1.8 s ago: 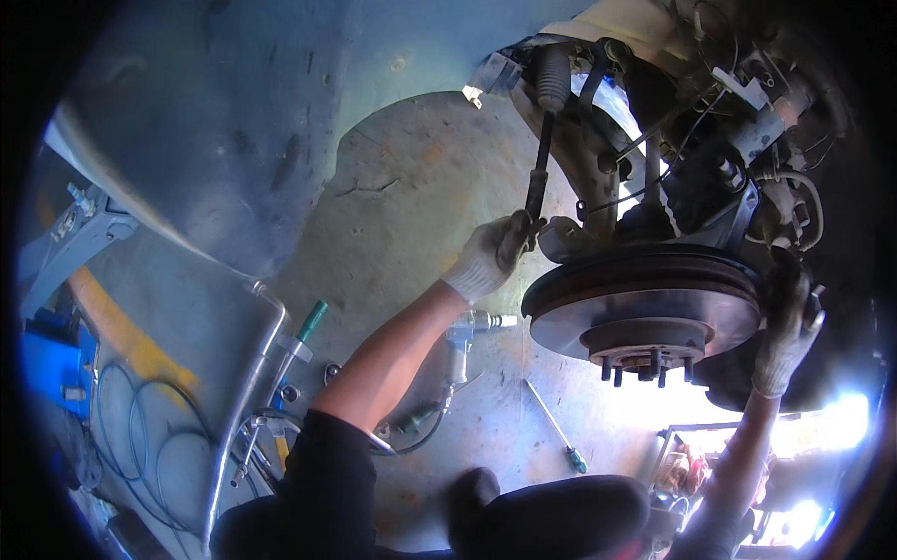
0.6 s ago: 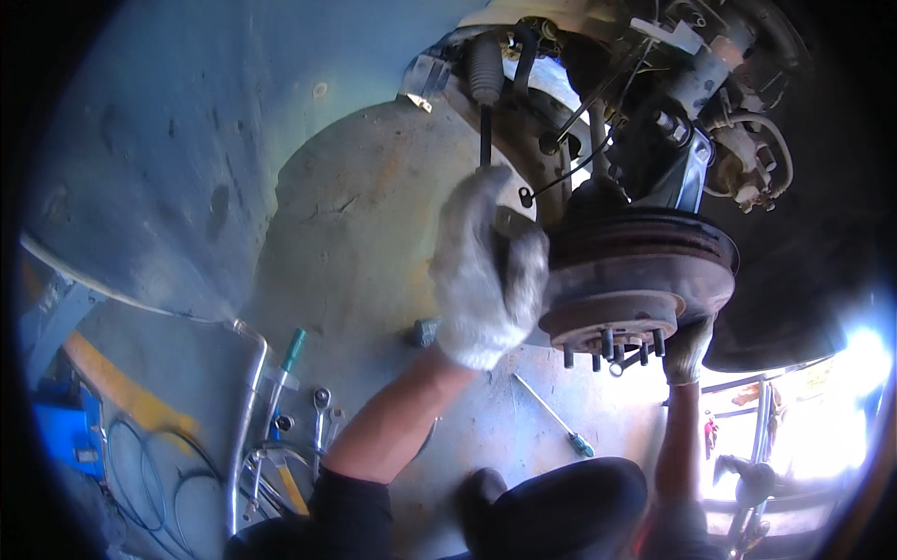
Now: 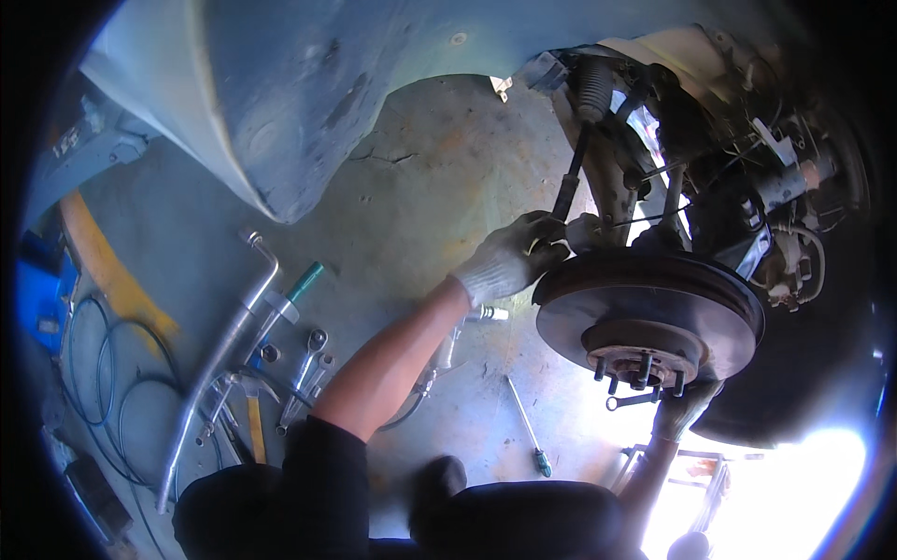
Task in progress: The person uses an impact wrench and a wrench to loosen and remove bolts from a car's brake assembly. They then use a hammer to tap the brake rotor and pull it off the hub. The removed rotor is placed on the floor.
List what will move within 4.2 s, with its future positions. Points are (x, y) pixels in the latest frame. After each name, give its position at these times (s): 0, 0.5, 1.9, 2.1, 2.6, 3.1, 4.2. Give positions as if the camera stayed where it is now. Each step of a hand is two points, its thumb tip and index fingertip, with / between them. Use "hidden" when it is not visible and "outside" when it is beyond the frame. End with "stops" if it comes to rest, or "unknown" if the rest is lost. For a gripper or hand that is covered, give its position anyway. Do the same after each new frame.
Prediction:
brake rotor and hub assembly: (649, 319) (658, 314) (623, 307) (637, 306) (628, 318) stops
steering tie rod: (568, 189) (565, 194) (532, 172) stops
large silver combination wrench: (645, 399) (658, 400) (666, 411) (571, 429) (453, 439) (468, 440) (468, 440)
left hand: (561, 248)/(558, 228) (563, 243)/(560, 238) (488, 221)/(497, 197) (485, 215)/(493, 194) (345, 346)/(330, 324) (366, 246)/(344, 233) (443, 418)/(440, 413)
right hand: (677, 367)/(703, 363) (684, 364)/(732, 356) (683, 362)/(680, 355) (595, 379)/(573, 381) (443, 398)/(433, 406) (492, 401)/(485, 405) (473, 419)/(464, 405)

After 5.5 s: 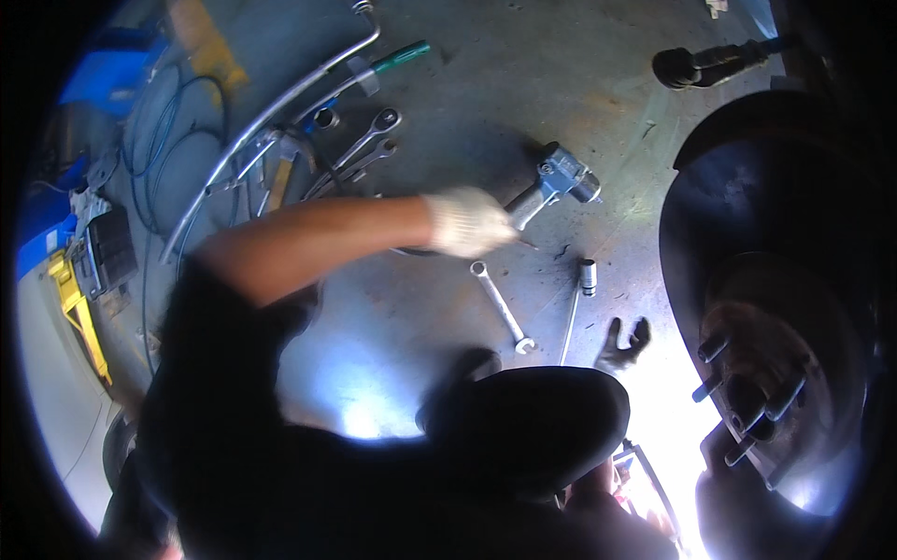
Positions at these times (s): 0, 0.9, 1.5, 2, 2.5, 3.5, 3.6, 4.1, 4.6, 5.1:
green-handled torque wrench: (336, 95) (336, 95) (272, 128) (376, 181) (495, 203) (298, 189) (297, 171) (275, 85) outside (322, 1)
chrome socket extension bar: (237, 188) (237, 188) (237, 188) (237, 188) (237, 188) (155, 293) (168, 253) hidden hidden hidden
deep impact socket: (589, 277) (518, 394) (272, 275) (173, 389) (181, 385) (215, 371) (228, 322) hidden (794, 524) (807, 495)
blue air hose: (175, 154) (175, 154) (147, 189) (163, 179) (63, 315) (114, 226) stops
left hand: (493, 243)/(496, 239) (247, 160)/(244, 162) (232, 142)/(223, 129) (209, 163)/(213, 163) (279, 141)/(276, 138) (218, 264)/(221, 217) (215, 257)/(189, 212) (190, 225)/(252, 193) unknown
right hand: (608, 319)/(633, 315) (567, 287)/(566, 285) (319, 229)/(322, 169) (310, 288)/(307, 274) outside/(131, 485) (251, 293)/(266, 239) (231, 270)/(266, 216) unknown

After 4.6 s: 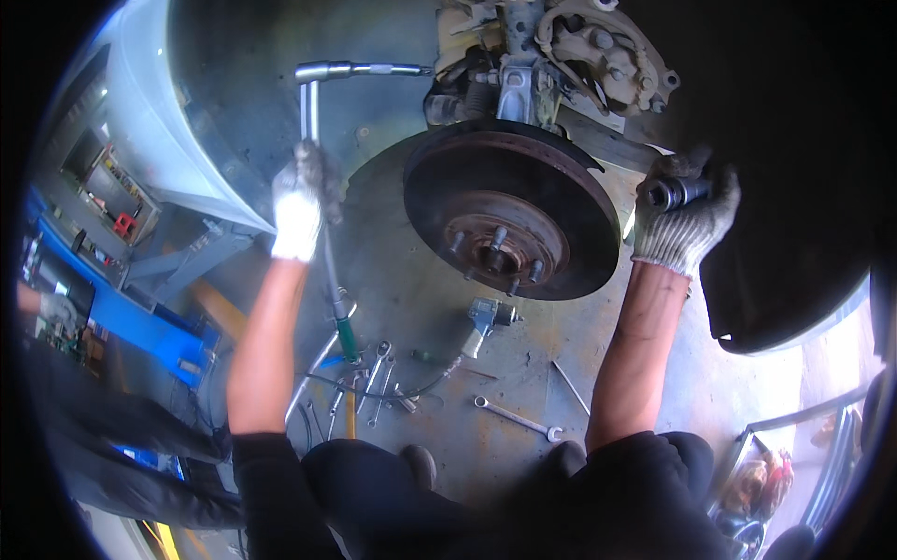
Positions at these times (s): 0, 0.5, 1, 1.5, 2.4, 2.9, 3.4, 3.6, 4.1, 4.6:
large silver combination wrench: (519, 419) (519, 419) (519, 419) (519, 419) (521, 409) (435, 307) (685, 119) (695, 130) (707, 178) (609, 124)
green-handled torque wrench: (321, 224) (325, 273) (270, 319) (288, 318) (320, 274) (317, 236) (267, 334) (268, 364) (249, 367) (105, 365)
chrome socket extension bar: (378, 69) (332, 140) (286, 201) (294, 163) (308, 113) (353, 110) (225, 224) (198, 250) hidden hidden
deep impact socket: (677, 193) (564, 194) (388, 140) (379, 113) (368, 84) (406, 95) (273, 202) (237, 220) (183, 239) (96, 141)
left hand: (307, 147)/(329, 172) (282, 225)/(319, 250) (248, 303)/(273, 295) (222, 278)/(263, 266) (274, 192)/(310, 225) (293, 169)/(322, 203) (209, 284)/(245, 307) (201, 319)/(240, 338) (173, 327)/(209, 335) (579, 262)/(524, 163)
right hand: (729, 171)/(714, 160) (622, 117)/(597, 98) (433, 70)/(408, 81) (358, 181)/(365, 154) (496, 409)/(497, 397) (424, 323)/(413, 317) (660, 68)/(620, 32) (676, 66)/(661, 23) (701, 99)/(647, 53) (565, 120)/(558, 104)

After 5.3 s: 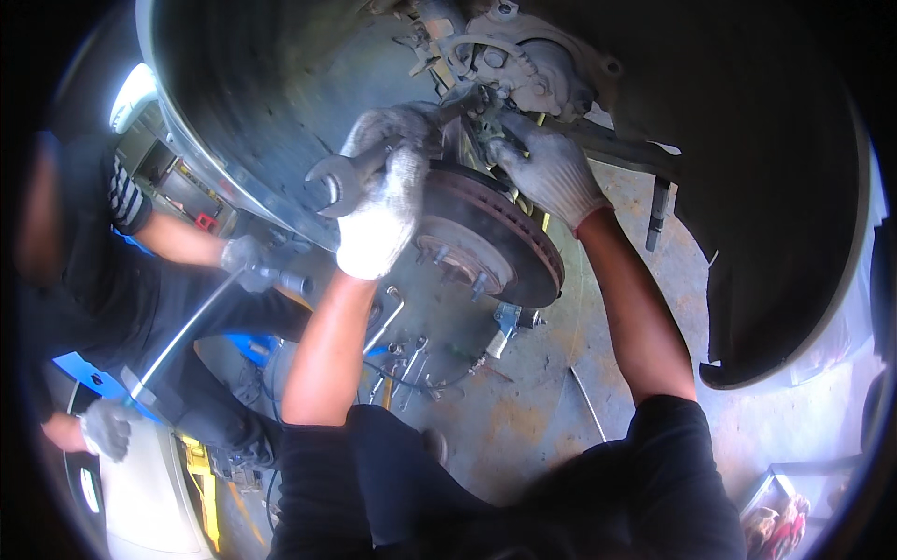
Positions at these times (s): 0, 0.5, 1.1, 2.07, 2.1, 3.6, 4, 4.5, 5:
large silver combination wrench: (399, 143) (404, 135) (389, 81) (372, 135) (374, 135) hidden (420, 109) stops
left hand: (413, 137)/(419, 124) (413, 131)/(420, 122) (387, 81)/(387, 63) (279, 105)/(292, 49) (282, 104)/(296, 47) (384, 101)/(352, 78) (382, 99)/(353, 76) (377, 93)/(354, 68) (372, 89)/(349, 65)
right hand: (499, 145)/(503, 117) (493, 130)/(498, 99) (491, 129)/(487, 102) (501, 144)/(490, 109) (500, 146)/(490, 110) stops

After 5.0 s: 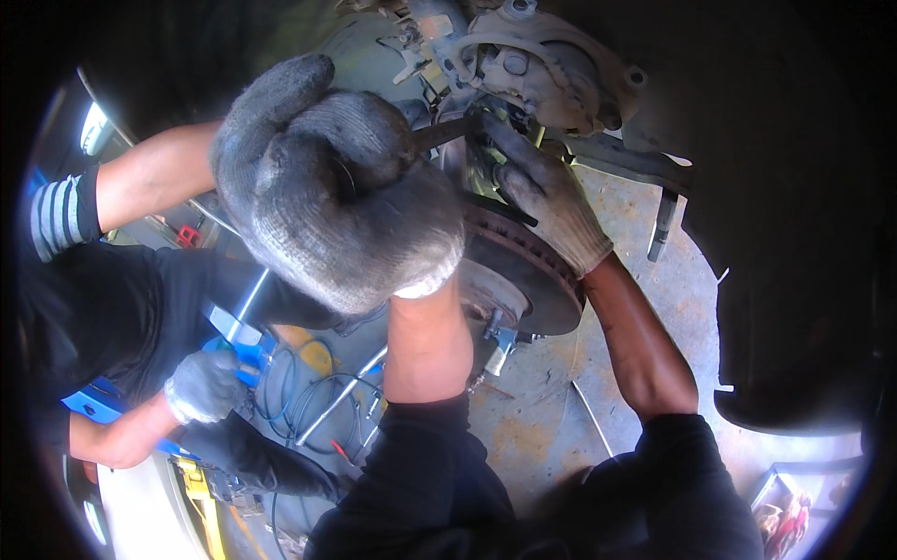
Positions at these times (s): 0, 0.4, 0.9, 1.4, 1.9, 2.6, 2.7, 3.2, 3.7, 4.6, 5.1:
large silver combination wrench: (429, 137) (432, 138) (431, 137) (435, 135) (435, 135) (434, 135) (436, 136) (428, 143) (445, 166) (457, 137) (480, 142)
left hand: (363, 121)/(326, 88) (372, 121)/(332, 83) (383, 119)/(343, 93) (403, 108)/(349, 83) (400, 116)/(356, 90) (393, 103)/(352, 82) (388, 104)/(342, 90) (280, 175)/(270, 97) (318, 112)/(356, 70) (376, 32)/(426, 28) (407, 12)/(426, 3)
right hand: (505, 173)/(492, 120) (506, 174)/(494, 124) (508, 172)/(495, 121) (509, 172)/(494, 122) (508, 172)/(495, 122) (509, 174)/(495, 125) (510, 174)/(496, 124) (517, 167)/(499, 126) (531, 186)/(530, 177) (514, 170)/(511, 166) (513, 166)/(499, 173)

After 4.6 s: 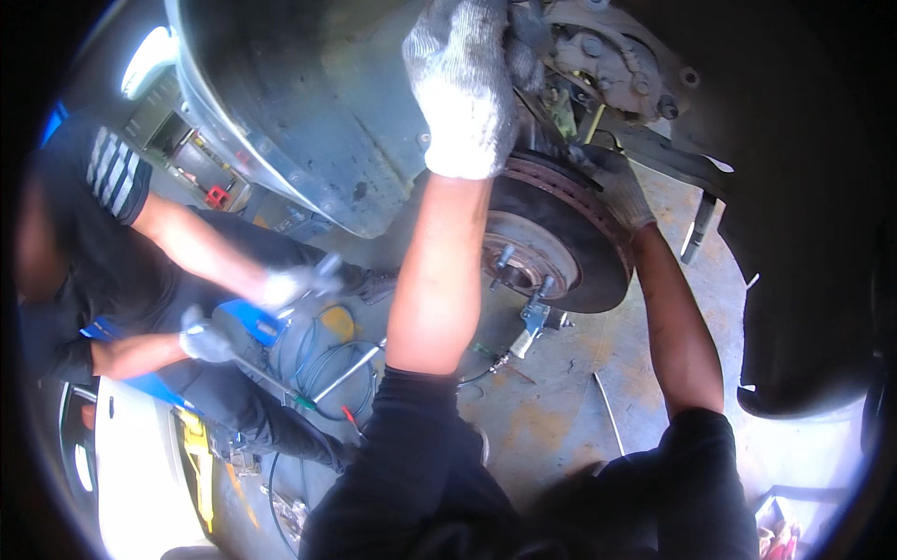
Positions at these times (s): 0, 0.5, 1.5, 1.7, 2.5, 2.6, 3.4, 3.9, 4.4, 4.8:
large silver combination wrench: (530, 105) (549, 114) (547, 115) (540, 105) (504, 59) (496, 75) (538, 99) hidden hidden hidden
left hand: outside outside outside/(534, 5) outside/(543, 9) outside (392, 17)/outside (483, 95)/(507, 73) (521, 82)/(550, 86) (766, 269)/(762, 233) (443, 150)/(456, 147)
right hand: (572, 150)/(566, 147) (571, 145)/(556, 151) (572, 144)/(559, 146) (572, 149)/(560, 144) (561, 92)/(548, 99) (559, 92)/(548, 99) (561, 101)/(551, 101) (562, 105)/(551, 104) (607, 116)/(586, 111) (636, 209)/(637, 196)

